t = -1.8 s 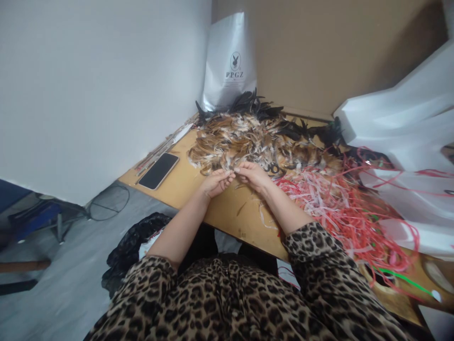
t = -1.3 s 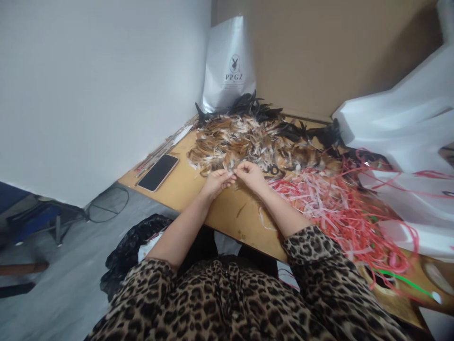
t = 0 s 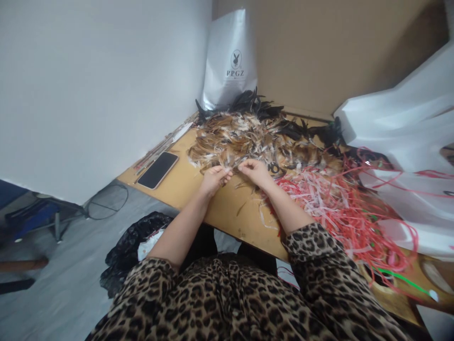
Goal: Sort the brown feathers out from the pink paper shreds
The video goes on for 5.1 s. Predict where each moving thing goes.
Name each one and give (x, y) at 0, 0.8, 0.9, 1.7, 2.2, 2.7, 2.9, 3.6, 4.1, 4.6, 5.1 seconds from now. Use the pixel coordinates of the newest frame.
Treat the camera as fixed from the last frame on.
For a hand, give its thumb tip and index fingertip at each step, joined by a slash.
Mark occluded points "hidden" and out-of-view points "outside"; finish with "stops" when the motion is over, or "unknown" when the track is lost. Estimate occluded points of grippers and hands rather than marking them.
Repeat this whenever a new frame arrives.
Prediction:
left hand: (230, 170)/(230, 172) (225, 167)/(226, 167) (228, 169)/(229, 169) (230, 170)/(232, 171) (232, 172)/(233, 173) (233, 175)/(235, 175) (232, 174)/(232, 174) (234, 173)/(235, 174) (221, 163)/(222, 165) (222, 164)/(223, 165) (226, 167)/(228, 168)
right hand: (239, 168)/(239, 169) (247, 173)/(244, 172) (248, 172)/(245, 172) (234, 168)/(235, 169) (235, 169)/(236, 169) (235, 169)/(235, 169) (237, 166)/(238, 165) (234, 168)/(237, 171) (238, 168)/(238, 168) (235, 175)/(233, 175) (240, 166)/(240, 168)

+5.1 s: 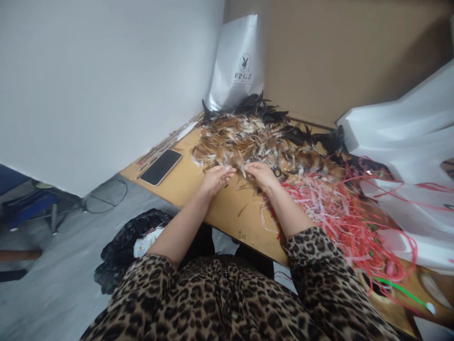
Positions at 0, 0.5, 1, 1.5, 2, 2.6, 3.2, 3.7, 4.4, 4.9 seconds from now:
left hand: (230, 168)/(232, 168) (235, 174)/(238, 173) (231, 170)/(231, 168) (236, 172)/(236, 172) (239, 175)/(237, 177) (238, 175)/(237, 176) (236, 173)/(237, 173) stops

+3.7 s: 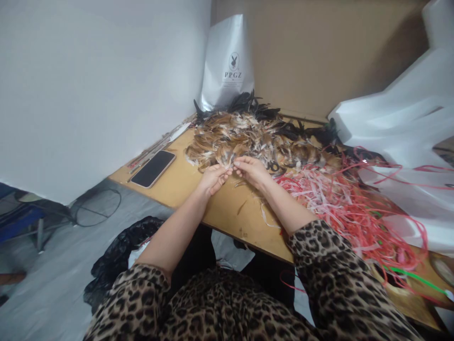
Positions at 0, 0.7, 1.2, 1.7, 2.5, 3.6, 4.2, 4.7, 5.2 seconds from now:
bunch of brown feathers: (227, 156) (228, 157) (228, 157) (230, 159) (233, 159) (238, 156) (232, 156) (239, 139) (240, 145)
left hand: (230, 167)/(230, 167) (232, 168)/(233, 168) (231, 168)/(233, 168) (235, 171)/(234, 172) (238, 175)/(238, 177) (238, 173)/(238, 176) (234, 167)/(233, 172) (246, 149)/(247, 150) (242, 155)/(243, 155)
right hand: (235, 164)/(235, 163) (234, 164)/(236, 165) (235, 165)/(236, 165) (235, 168)/(237, 167) (234, 170)/(237, 172) (233, 166)/(245, 172) (251, 154)/(250, 153) (271, 154)/(270, 156) (262, 162)/(265, 163)

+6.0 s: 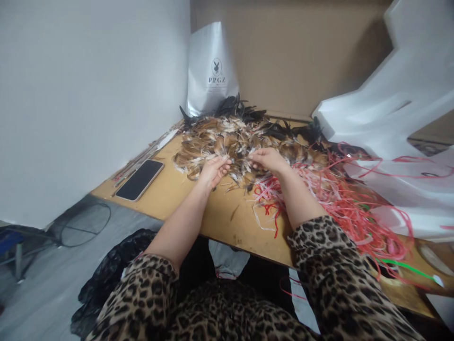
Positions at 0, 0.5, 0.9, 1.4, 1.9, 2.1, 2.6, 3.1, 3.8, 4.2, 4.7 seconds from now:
small brown feather: hidden hidden (244, 169) (234, 153) (233, 156) hidden hidden hidden hidden hidden hidden
brown feather with white base: hidden hidden hidden hidden hidden hidden hidden hidden (245, 167) (243, 155) (236, 154)
left hand: (227, 158)/(229, 158) (228, 159)/(229, 159) (227, 159)/(228, 159) (234, 163)/(235, 163) (235, 164)/(235, 166) (236, 164)/(235, 168) (236, 165)/(237, 166) (237, 165)/(236, 169) (230, 160)/(231, 162) (230, 161)/(231, 162) (233, 164)/(235, 163)
right hand: (247, 158)/(249, 161) (248, 163)/(248, 164) (248, 174)/(248, 173) (235, 159)/(238, 161) (234, 162)/(239, 162) (235, 160)/(241, 161) (234, 160)/(240, 163) (238, 156)/(246, 159) (247, 171)/(248, 172) (244, 161)/(246, 161) (236, 158)/(237, 158)

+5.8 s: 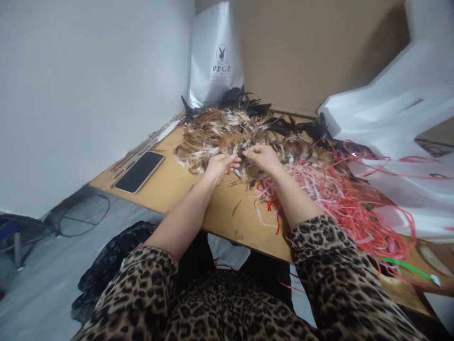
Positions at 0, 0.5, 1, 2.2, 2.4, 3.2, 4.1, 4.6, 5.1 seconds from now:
dark gray-brown feather: hidden (243, 161) (242, 153) (248, 145) stops
right hand: (243, 153)/(245, 156) (244, 166)/(245, 169) (245, 154)/(245, 155) (242, 153)/(249, 154) (242, 153)/(248, 154) (241, 157)/(243, 157) stops

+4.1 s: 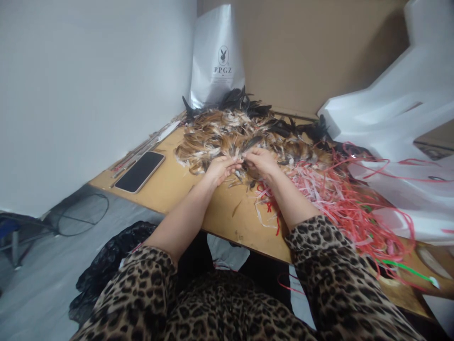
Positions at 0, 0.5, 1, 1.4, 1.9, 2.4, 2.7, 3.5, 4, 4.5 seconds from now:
left hand: (239, 158)/(239, 159) (238, 158)/(239, 160) (240, 159)/(241, 161) (240, 160)/(242, 162) (238, 159)/(240, 161) (238, 159)/(239, 160) (239, 159)/(241, 160) (242, 162)/(242, 165) (246, 164)/(245, 169) (244, 166)/(245, 171)

